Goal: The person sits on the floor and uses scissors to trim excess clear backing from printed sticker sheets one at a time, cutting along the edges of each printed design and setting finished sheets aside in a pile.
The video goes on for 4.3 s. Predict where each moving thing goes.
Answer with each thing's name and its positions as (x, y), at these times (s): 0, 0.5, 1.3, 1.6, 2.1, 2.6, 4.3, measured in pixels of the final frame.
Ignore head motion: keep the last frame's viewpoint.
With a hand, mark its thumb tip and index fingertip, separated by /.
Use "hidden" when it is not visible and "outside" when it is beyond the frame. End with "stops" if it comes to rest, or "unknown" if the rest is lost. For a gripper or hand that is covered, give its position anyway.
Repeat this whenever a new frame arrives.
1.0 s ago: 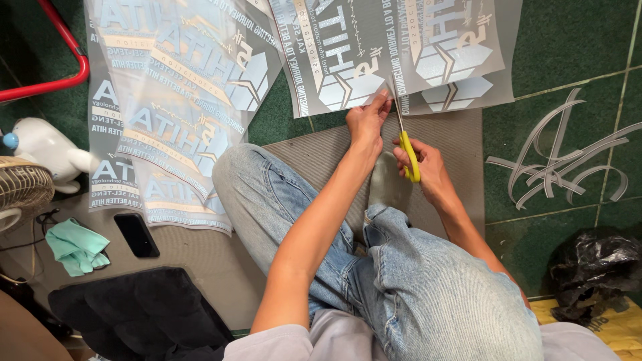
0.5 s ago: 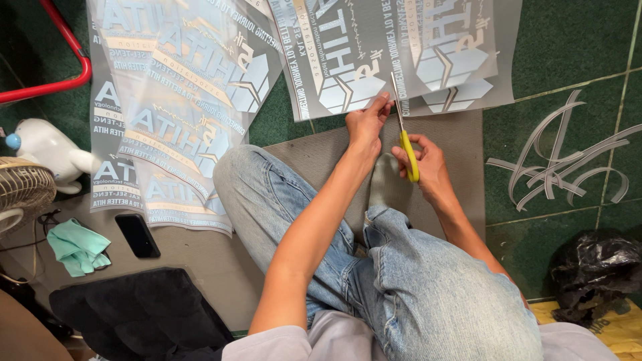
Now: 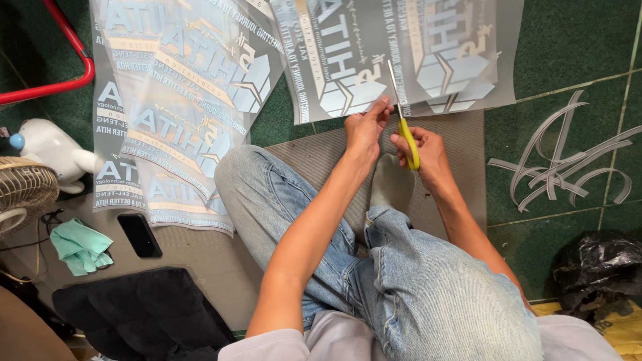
yellow-handled scissors: (403, 126) (406, 114) (405, 95) (403, 85) (393, 67) (472, 148) hidden
clear printed sticker sheet: (338, 57) (344, 59) (346, 69) (348, 78) (343, 84) (312, 93) (320, 82)
left hand: (385, 97)/(384, 98) (391, 102)/(388, 108) (393, 115)/(391, 120) (396, 125)/(394, 127) (392, 133)/(390, 134) (364, 124)/(364, 125) (373, 117)/(378, 116)
right hand: (394, 137)/(395, 137) (394, 124)/(393, 125) (397, 104)/(392, 103) (394, 94)/(391, 94) (383, 77)/(383, 82) (453, 160)/(479, 150) unknown

